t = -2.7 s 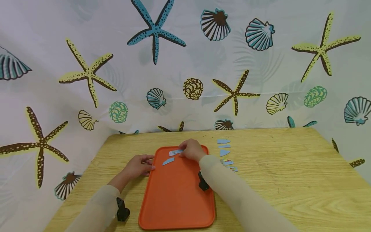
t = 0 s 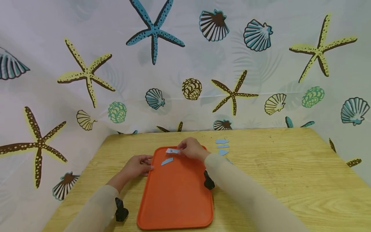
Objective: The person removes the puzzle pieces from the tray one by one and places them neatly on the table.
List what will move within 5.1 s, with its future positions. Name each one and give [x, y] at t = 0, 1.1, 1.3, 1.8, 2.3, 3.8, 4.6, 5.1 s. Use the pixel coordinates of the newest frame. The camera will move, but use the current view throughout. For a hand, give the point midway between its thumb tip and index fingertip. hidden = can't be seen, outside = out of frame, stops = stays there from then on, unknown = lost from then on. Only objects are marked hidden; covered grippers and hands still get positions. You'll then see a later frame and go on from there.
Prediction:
blue and white puzzle piece: [173, 151] [186, 161] [190, 162] [206, 167] [219, 175] [231, 188] stops
right hand: [169, 147] [181, 156] [186, 157] [199, 162] [211, 169] [221, 178] [221, 179] [217, 174]

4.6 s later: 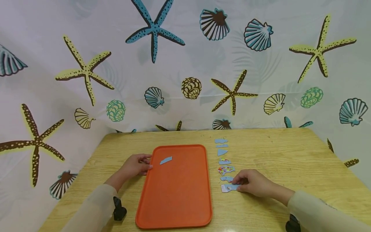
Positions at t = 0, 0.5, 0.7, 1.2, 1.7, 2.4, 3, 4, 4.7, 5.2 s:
right hand: [220, 179] [216, 173] [209, 170] [192, 162] [173, 159] [160, 155] stops

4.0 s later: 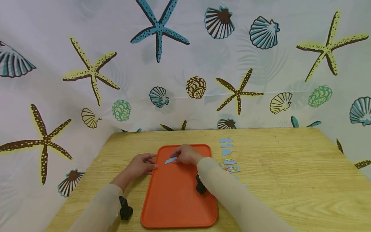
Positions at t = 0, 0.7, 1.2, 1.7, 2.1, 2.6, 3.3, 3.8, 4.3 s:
tapered light blue puzzle piece: [171, 160] [171, 160] [171, 160] [174, 158] [183, 154] [197, 158] [222, 167] [234, 184] [237, 197]
right hand: [164, 155] [165, 155] [165, 155] [167, 153] [175, 150] [188, 153] [211, 163] [221, 177] [222, 188]

